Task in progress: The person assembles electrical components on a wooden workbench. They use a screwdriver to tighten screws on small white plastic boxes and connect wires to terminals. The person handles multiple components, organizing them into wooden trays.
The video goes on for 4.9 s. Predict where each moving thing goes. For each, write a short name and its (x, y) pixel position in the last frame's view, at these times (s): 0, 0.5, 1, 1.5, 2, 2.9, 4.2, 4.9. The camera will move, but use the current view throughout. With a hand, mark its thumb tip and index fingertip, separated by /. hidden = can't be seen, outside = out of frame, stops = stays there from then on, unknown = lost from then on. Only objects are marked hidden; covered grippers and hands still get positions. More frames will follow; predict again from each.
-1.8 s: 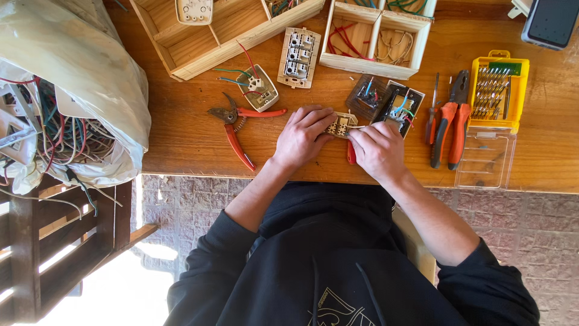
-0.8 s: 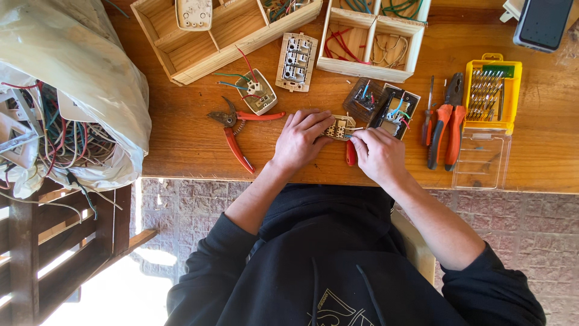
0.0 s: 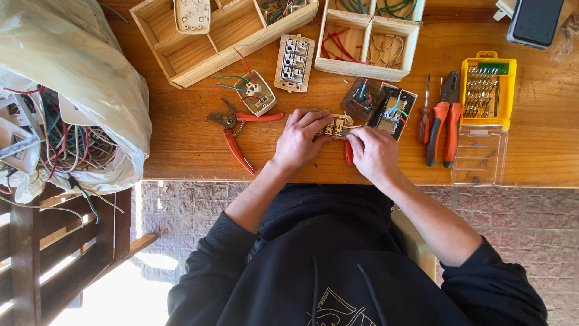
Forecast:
small red-orange screwdriver: (348, 152) (348, 152) (348, 152) (348, 152) (348, 152) (348, 152) (338, 129) (338, 127)
right hand: (350, 135)/(351, 135) (347, 137)/(347, 137) (347, 136)/(347, 135) (350, 136)/(346, 137) (352, 140)/(358, 130) (340, 164)/(357, 144) (349, 135)/(342, 133) (348, 124)/(351, 121)

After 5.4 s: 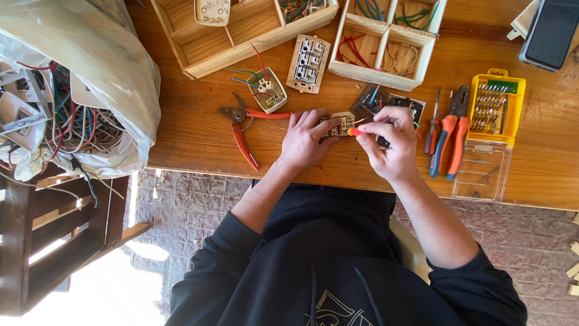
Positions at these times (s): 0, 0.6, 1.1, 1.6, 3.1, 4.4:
left hand: (337, 138)/(339, 121) (338, 138)/(339, 120) (337, 138)/(339, 120) (348, 138)/(353, 123) (343, 131)/(345, 124) (340, 134)/(343, 120)
right hand: (363, 133)/(365, 128) (362, 131)/(357, 128) (365, 132)/(355, 131) (349, 138)/(354, 129) (354, 126)/(357, 126) (349, 131)/(350, 130)

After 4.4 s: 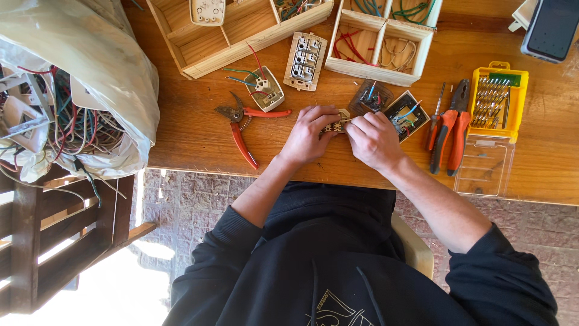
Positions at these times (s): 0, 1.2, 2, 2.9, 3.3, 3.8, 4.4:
small red-orange screwdriver: hidden (371, 163) (362, 136) (346, 134) stops
right hand: (346, 128)/(347, 127) (383, 159)/(388, 151) (364, 140)/(366, 132) (352, 139)/(352, 131) (351, 132)/(359, 130) (353, 138)/(352, 136) (350, 137)/(347, 135)

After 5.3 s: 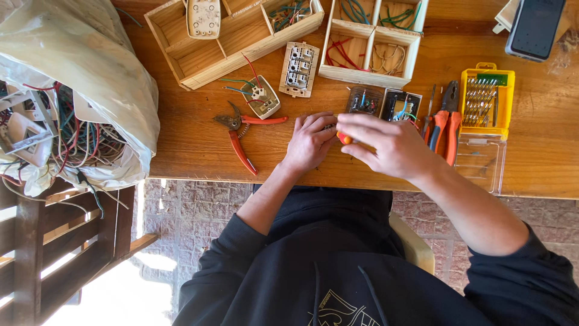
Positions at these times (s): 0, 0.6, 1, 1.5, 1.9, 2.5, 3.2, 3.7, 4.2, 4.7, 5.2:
left hand: (339, 136)/(340, 130) (341, 137)/(342, 128) (340, 136)/(340, 128) (341, 137)/(343, 128) (340, 137)/(342, 128) (341, 137)/(343, 128) (340, 137)/(344, 125) (337, 138)/(343, 125) (334, 140)/(341, 118) (335, 139)/(342, 119) (335, 137)/(337, 120)
right hand: (343, 145)/(339, 135) (344, 144)/(339, 138) (342, 145)/(335, 135) (342, 144)/(339, 137) (345, 145)/(335, 141) (343, 144)/(349, 131) (336, 134)/(355, 138) (347, 137)/(351, 126) (345, 135)/(348, 128) (338, 137)/(341, 134) (352, 136)/(350, 137)

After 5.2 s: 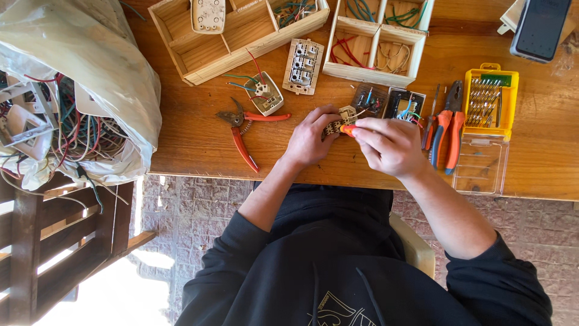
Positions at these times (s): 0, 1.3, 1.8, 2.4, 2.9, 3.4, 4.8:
right hand: (356, 133)/(355, 133) (343, 131)/(360, 126) (354, 133)/(346, 134) (353, 137)/(356, 130) (352, 132)/(359, 126) (345, 136)/(347, 128) (349, 139)/(353, 128)

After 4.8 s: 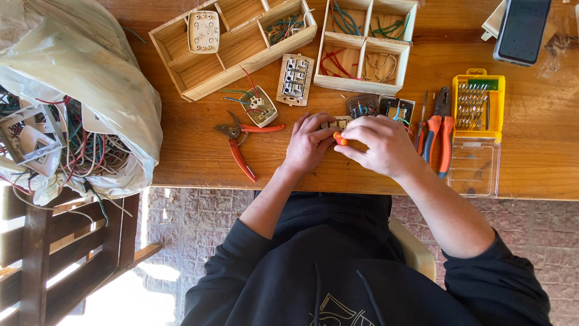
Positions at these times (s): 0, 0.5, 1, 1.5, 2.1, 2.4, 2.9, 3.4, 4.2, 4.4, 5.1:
small red-orange screwdriver: (339, 138) (341, 138) (342, 137) (352, 131) (335, 133) (326, 136) (327, 136) stops
left hand: (336, 138)/(339, 131) (337, 138)/(341, 130) (338, 137)/(339, 129) (332, 141)/(334, 117) (331, 141)/(330, 117) (332, 141)/(332, 123) (335, 137)/(336, 127) (336, 138)/(338, 126) (335, 138)/(332, 128) (332, 139)/(327, 129) (330, 136)/(327, 129)
right hand: (339, 147)/(342, 136) (335, 145)/(340, 134) (335, 142)/(348, 135) (345, 138)/(346, 125) (332, 137)/(329, 123) (334, 141)/(322, 132) (333, 138)/(324, 135) (338, 137)/(328, 138) (337, 136)/(335, 132) stops

